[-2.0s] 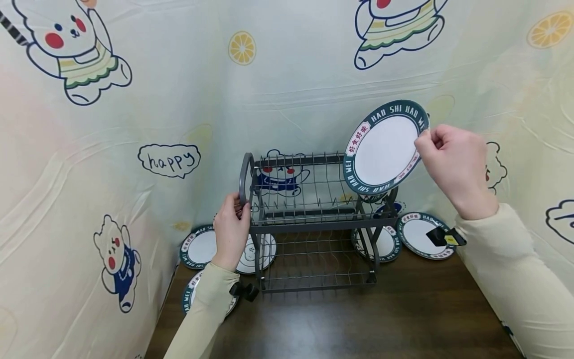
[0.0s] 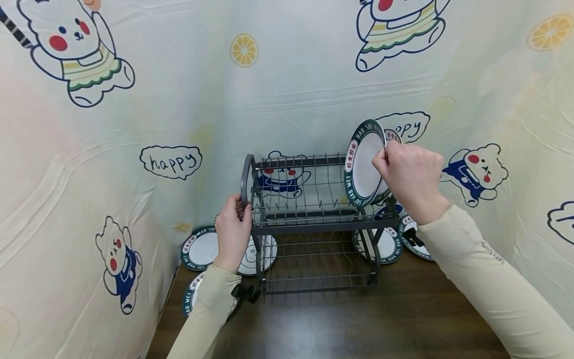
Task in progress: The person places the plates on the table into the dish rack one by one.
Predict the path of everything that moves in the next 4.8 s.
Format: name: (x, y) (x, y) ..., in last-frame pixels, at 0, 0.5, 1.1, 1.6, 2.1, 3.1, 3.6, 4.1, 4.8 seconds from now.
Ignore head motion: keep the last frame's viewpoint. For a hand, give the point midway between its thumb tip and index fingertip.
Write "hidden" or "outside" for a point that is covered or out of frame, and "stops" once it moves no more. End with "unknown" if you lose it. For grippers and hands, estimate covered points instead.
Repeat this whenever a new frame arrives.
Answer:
right hand: (386, 158) (384, 158) (382, 156) (380, 157) (383, 155) (407, 169) (414, 186) (426, 211) (429, 223)

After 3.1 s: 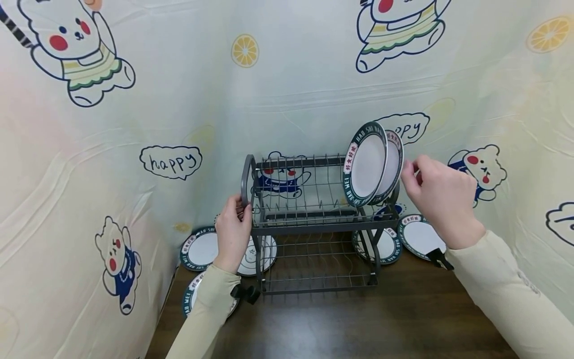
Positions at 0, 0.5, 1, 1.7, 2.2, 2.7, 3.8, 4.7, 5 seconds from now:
right hand: (407, 170) (414, 187) (426, 212) (428, 224) (428, 233) (425, 238) (426, 249) (427, 255) (428, 255)

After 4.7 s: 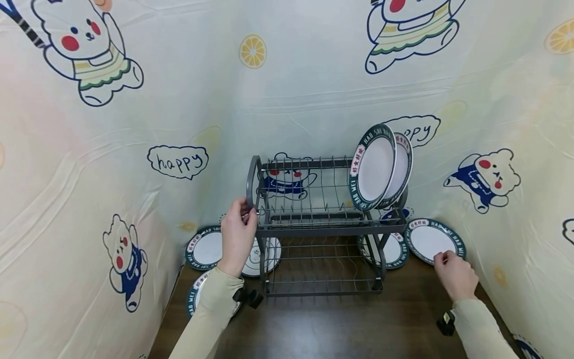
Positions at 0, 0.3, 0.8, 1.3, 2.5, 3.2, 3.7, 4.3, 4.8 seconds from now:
right hand: (435, 260) (435, 261) (435, 267) (436, 269) (432, 273) (431, 275) (431, 273) (435, 274) (439, 275)

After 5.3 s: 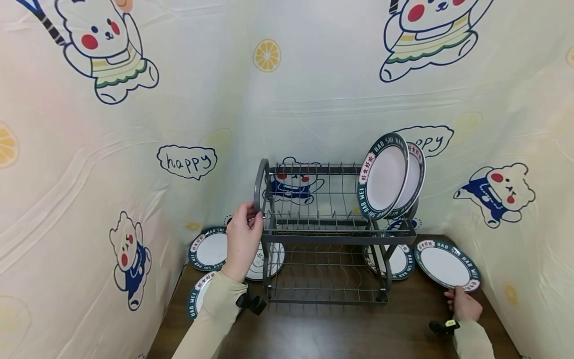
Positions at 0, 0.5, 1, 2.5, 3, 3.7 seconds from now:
white plate with teal lettered rim: (447, 265) (448, 269) (449, 272) (453, 272) (457, 270) (464, 267)
right hand: (447, 291) (446, 295) (447, 297) (458, 301) (465, 301) (474, 297)

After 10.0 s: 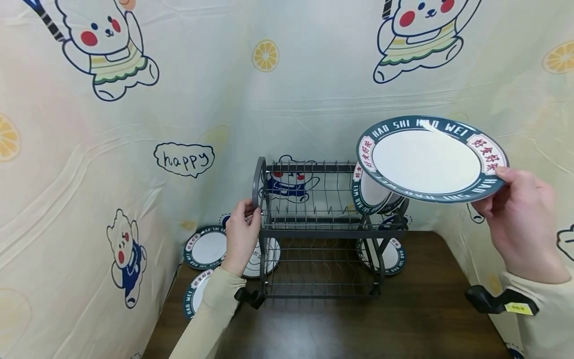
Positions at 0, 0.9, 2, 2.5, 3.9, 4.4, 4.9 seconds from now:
white plate with teal lettered rim: (431, 160) (394, 153) (378, 140) (373, 146) (360, 171) stops
right hand: (484, 164) (435, 151) (413, 147) (399, 149) (376, 175) (373, 177) (371, 176)

